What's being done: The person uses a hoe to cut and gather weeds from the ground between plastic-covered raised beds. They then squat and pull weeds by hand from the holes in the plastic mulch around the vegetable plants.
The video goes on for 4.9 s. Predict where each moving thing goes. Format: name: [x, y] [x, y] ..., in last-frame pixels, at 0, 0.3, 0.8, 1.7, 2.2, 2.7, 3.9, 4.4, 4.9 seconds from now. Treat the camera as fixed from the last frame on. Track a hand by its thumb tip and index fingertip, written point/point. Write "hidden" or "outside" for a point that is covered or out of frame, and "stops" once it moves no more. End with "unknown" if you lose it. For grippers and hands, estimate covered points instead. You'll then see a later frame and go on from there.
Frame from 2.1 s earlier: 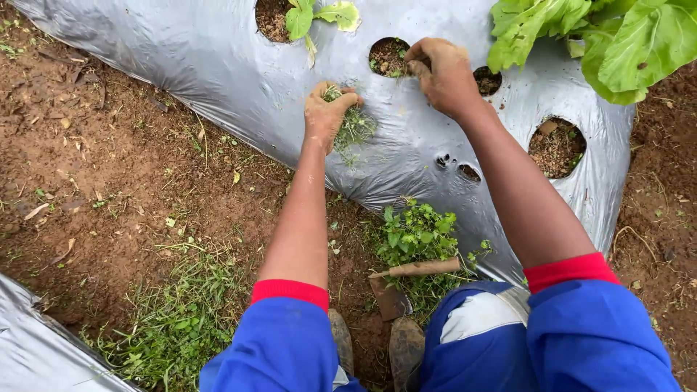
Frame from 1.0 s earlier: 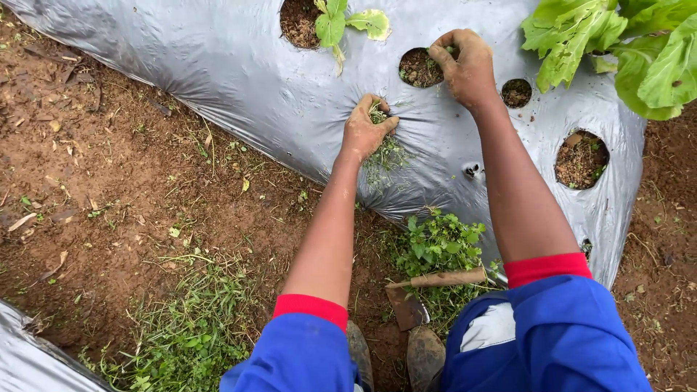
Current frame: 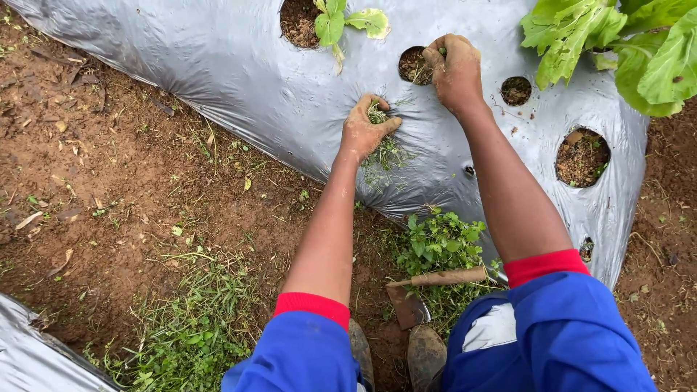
bunch of green weeds: [382, 139] [380, 138] [365, 134] [415, 103] [390, 127] [388, 124] [387, 138] stops
left hand: [399, 121]/[384, 112] [397, 119]/[380, 113] [374, 116]/[361, 112] [418, 89]/[412, 50] [385, 89]/[383, 97] [383, 86]/[382, 94] [392, 101]/[378, 102] stops
right hand: [428, 52]/[429, 58] [404, 75]/[408, 71] [424, 88]/[413, 81] [406, 72]/[404, 67] [397, 77]/[425, 75] [413, 66]/[421, 68] [419, 99]/[415, 83] [411, 94]/[409, 85] [443, 47]/[441, 47]

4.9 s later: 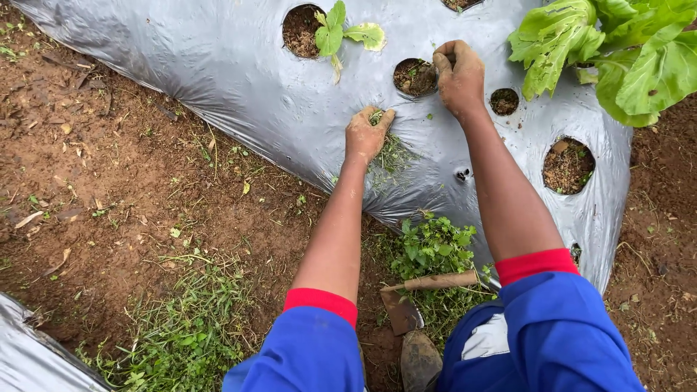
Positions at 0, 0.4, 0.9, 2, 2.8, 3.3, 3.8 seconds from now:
bunch of green weeds: [388, 146] [391, 148] [392, 147] [382, 138] [361, 148] [397, 127] [392, 127]
small weed sprig: [414, 75] [419, 74] [437, 59] [457, 64] hidden hidden hidden
left hand: [392, 110]/[374, 109] [395, 112]/[377, 110] [396, 111]/[386, 116] [382, 101]/[370, 106] [369, 112]/[360, 116] [425, 121]/[418, 104] [393, 86]/[385, 97]
right hand: [438, 59]/[435, 59] [423, 78]/[429, 60] [431, 62]/[429, 61] [433, 63]/[435, 59] [452, 80]/[456, 70] [431, 91]/[430, 90] [407, 126]/[410, 125]

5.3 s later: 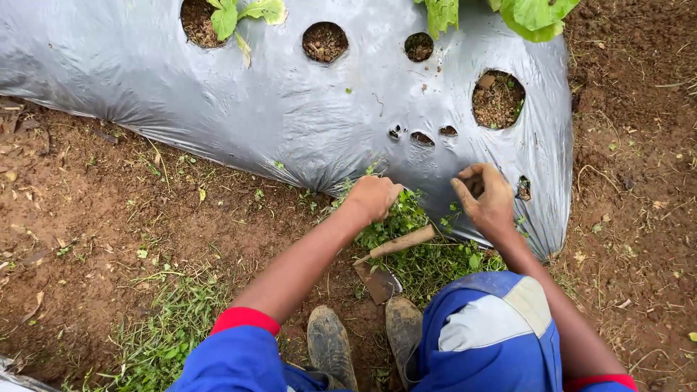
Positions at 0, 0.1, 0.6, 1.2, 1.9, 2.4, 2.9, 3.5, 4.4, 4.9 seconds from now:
bunch of green weeds: [381, 198] [379, 198] [403, 85] [419, 52] [419, 59] [372, 149] [356, 136] [354, 171] [363, 173] [357, 182]
thin weed sprigs with pale roots: hidden hidden hidden hidden hidden hidden hidden [490, 102] [511, 92] [488, 100]
left hand: [386, 201]/[391, 198] [382, 193]/[391, 194] [429, 78]/[429, 64] [440, 35]/[424, 45] [438, 46]/[425, 54] [388, 145]/[383, 144] [380, 128]/[356, 90] [369, 172]/[359, 156] [375, 180]/[367, 163] [369, 190]/[359, 175]
right hand: [456, 178]/[464, 174] [455, 181]/[463, 182] [491, 71]/[504, 89] [496, 84]/[509, 103] [508, 111]/[514, 100] [504, 114]/[512, 117] [480, 129]/[481, 126] [495, 89]/[498, 83] [505, 79]/[509, 80] [497, 111]/[499, 110]

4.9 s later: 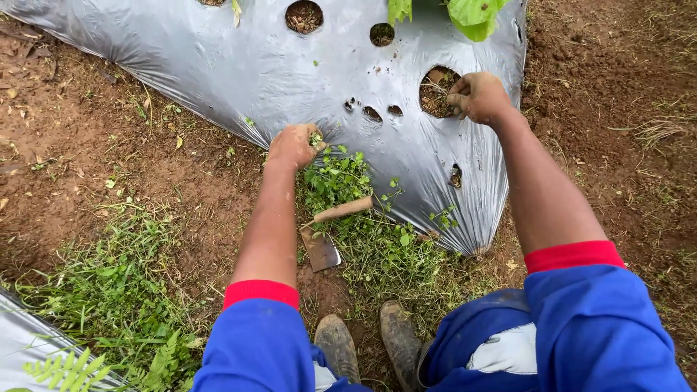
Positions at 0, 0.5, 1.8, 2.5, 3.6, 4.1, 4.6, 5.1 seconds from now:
thin weed sprigs with pale roots: [442, 89] [459, 49] [443, 96] [450, 96] hidden [444, 94] [445, 104] [444, 95]
right hand: [449, 100]/[451, 100] [456, 69]/[461, 65] [448, 117]/[448, 111] [442, 110]/[457, 113] [450, 128]/[464, 124] [445, 87]/[455, 100] [440, 122]/[466, 119] [448, 96]/[458, 107]

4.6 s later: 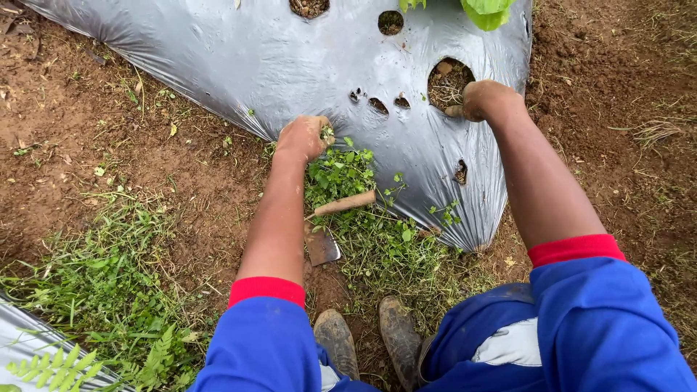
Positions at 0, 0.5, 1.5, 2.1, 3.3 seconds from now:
bunch of green weeds: [327, 134] [327, 132] [327, 134] [327, 132] [353, 127]
thin weed sprigs with pale roots: [454, 98] [453, 88] [459, 100] [479, 40] [349, 55]
left hand: [332, 146]/[330, 128] [332, 145]/[331, 128] [335, 139]/[332, 135] [332, 145]/[328, 129] [357, 68]/[369, 61]
right hand: [448, 116]/[475, 114] [456, 90]/[466, 102] [444, 117]/[474, 111] [468, 42]/[474, 53] [359, 97]/[346, 64]

